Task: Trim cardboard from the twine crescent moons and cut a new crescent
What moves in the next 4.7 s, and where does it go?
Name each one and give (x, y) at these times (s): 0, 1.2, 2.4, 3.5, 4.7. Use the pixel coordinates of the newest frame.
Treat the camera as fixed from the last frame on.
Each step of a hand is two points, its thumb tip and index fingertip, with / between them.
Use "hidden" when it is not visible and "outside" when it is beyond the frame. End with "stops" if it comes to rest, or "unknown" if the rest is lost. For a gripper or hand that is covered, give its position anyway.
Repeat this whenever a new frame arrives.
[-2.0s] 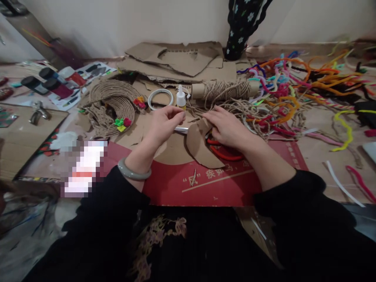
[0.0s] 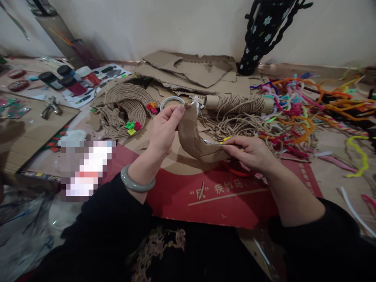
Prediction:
cardboard crescent cutout: (192, 141) (182, 152) (168, 158) (185, 160) (220, 122)
scissors with red and yellow handles: (226, 159) (260, 127) (234, 142) (213, 152) (213, 152)
left hand: (186, 104)/(185, 113) (197, 124)/(193, 124) (193, 135)/(190, 138) (204, 138)/(201, 136) (205, 133)/(198, 134)
right hand: (223, 147)/(220, 152) (246, 139)/(249, 111) (233, 148)/(229, 135) (224, 145)/(218, 139) (242, 126)/(246, 131)

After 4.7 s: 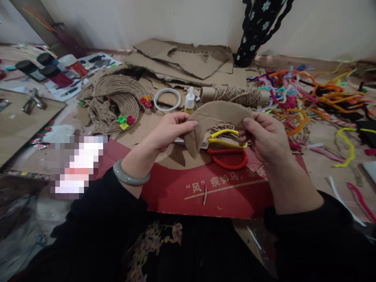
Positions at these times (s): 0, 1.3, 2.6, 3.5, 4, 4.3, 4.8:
cardboard crescent cutout: (216, 114) (197, 117) (190, 131) (200, 130) (212, 128) (211, 134) (213, 113)
left hand: (201, 126)/(194, 127) (199, 118)/(192, 115) (200, 125)/(198, 120) (215, 137)/(206, 129) (214, 135)/(204, 131) (211, 137)/(203, 135) (204, 123)/(195, 124)
right hand: (238, 119)/(242, 124) (250, 118)/(242, 135) (220, 149)/(226, 153) (216, 145)/(212, 148) (217, 140)/(220, 146) (236, 120)/(234, 123) (231, 124)/(235, 121)

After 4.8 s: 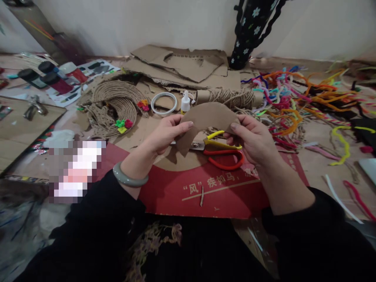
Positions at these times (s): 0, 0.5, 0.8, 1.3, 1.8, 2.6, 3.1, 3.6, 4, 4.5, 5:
cardboard crescent cutout: (207, 115) (214, 104) (217, 100) (210, 109) (205, 118) (181, 122) (183, 122) (185, 127) (185, 126) (185, 129) (186, 129)
scissors with red and yellow handles: (205, 146) (205, 146) (205, 146) (205, 146) (205, 146) (215, 123) (225, 133) (221, 136) (223, 137) (222, 135) (223, 138)
left hand: (199, 125)/(190, 126) (196, 124)/(188, 126) (192, 123)/(185, 127) (186, 110)/(181, 115) (187, 107)/(184, 110) (182, 106)/(176, 108) (182, 109)/(175, 108) (185, 113)/(179, 110) (184, 115)/(180, 111) (188, 119)/(185, 113) (189, 119)/(186, 116)
right hand: (225, 126)/(229, 123) (233, 121)/(239, 119) (234, 120)/(241, 119) (225, 129)/(229, 124) (214, 142)/(213, 134) (219, 139)/(222, 123) (213, 146)/(216, 126) (212, 149)/(212, 131) (213, 148)/(212, 131) (212, 149)/(215, 129) (213, 149)/(213, 132)

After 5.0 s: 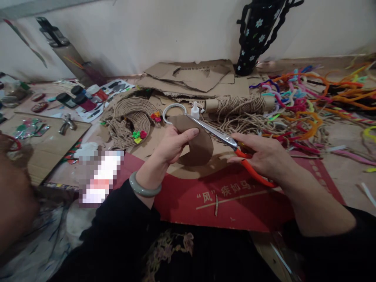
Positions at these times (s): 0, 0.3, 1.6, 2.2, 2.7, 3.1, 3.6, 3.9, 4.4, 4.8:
cardboard crescent cutout: (197, 139) (197, 139) (196, 139) (196, 142) (197, 136) (209, 137) (201, 129) (194, 124) (193, 122) (187, 119)
scissors with red and yellow handles: (236, 146) (235, 144) (237, 147) (239, 151) (241, 139) (242, 139) (254, 139) (239, 142) stops
left hand: (200, 130)/(197, 126) (202, 132)/(199, 129) (194, 123)/(189, 125) (196, 129)/(194, 129) (191, 118)/(190, 120) (194, 120)/(187, 122) (213, 137)/(208, 134) (203, 130)/(199, 128) (202, 130)/(198, 127) (193, 122)/(190, 122)
right hand: (226, 157)/(224, 139) (225, 156)/(226, 137) (227, 160)/(224, 141) (232, 167)/(228, 145) (233, 151)/(234, 137) (224, 152)/(230, 135) (230, 152)/(236, 131) (226, 156)/(226, 136) (226, 155)/(226, 138) (223, 155)/(226, 138)

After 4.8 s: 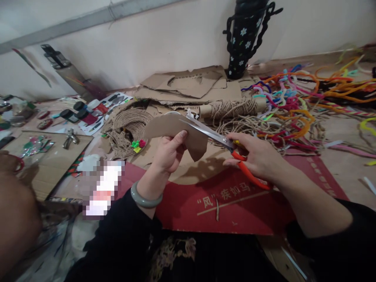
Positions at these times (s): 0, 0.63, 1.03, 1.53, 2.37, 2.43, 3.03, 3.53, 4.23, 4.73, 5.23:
cardboard crescent cutout: (181, 127) (181, 126) (180, 128) (204, 149) (229, 154) (228, 155) (215, 175) (213, 152) (218, 131) (220, 126) (215, 140)
scissors with red and yellow handles: (231, 146) (233, 147) (224, 153) (229, 160) stops
left hand: (187, 130)/(184, 129) (187, 130)/(185, 126) (188, 135)/(185, 129) (219, 172)/(215, 161) (224, 217)/(226, 201) (230, 225)/(233, 211) (199, 183)/(199, 166) (196, 167)/(197, 143) (206, 139)/(202, 137) (209, 142)/(202, 144) (209, 145)/(201, 148)
right hand: (219, 159)/(221, 141) (222, 160)/(221, 143) (229, 159)/(222, 146) (225, 172)/(225, 170) (248, 178)/(236, 165) (246, 180)/(235, 167) (232, 168)/(226, 158) (228, 169)/(224, 143) (234, 142)/(233, 133) (241, 135)/(240, 128) (238, 143)/(232, 136)

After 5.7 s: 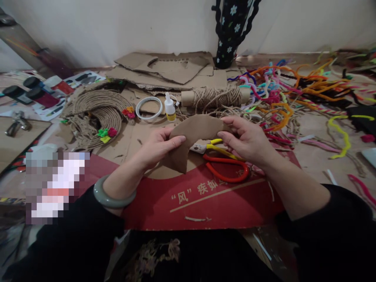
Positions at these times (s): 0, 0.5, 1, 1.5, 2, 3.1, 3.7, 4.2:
cardboard crescent cutout: (194, 129) (193, 126) (201, 107) (204, 115) (206, 103) (207, 138) (209, 143) (208, 145)
left hand: (192, 139)/(185, 142) (189, 134)/(184, 137) (188, 133)/(181, 137) (185, 130)/(180, 137) (184, 130)/(175, 138) (171, 125)/(174, 120) (176, 131)/(177, 122) (176, 130)/(176, 121)
right hand: (215, 134)/(212, 125) (215, 131)/(215, 123) (225, 120)/(228, 112) (222, 125)/(225, 122) (224, 122)/(230, 119) (230, 122)/(225, 121) (230, 114)/(233, 105) (227, 118)/(229, 107)

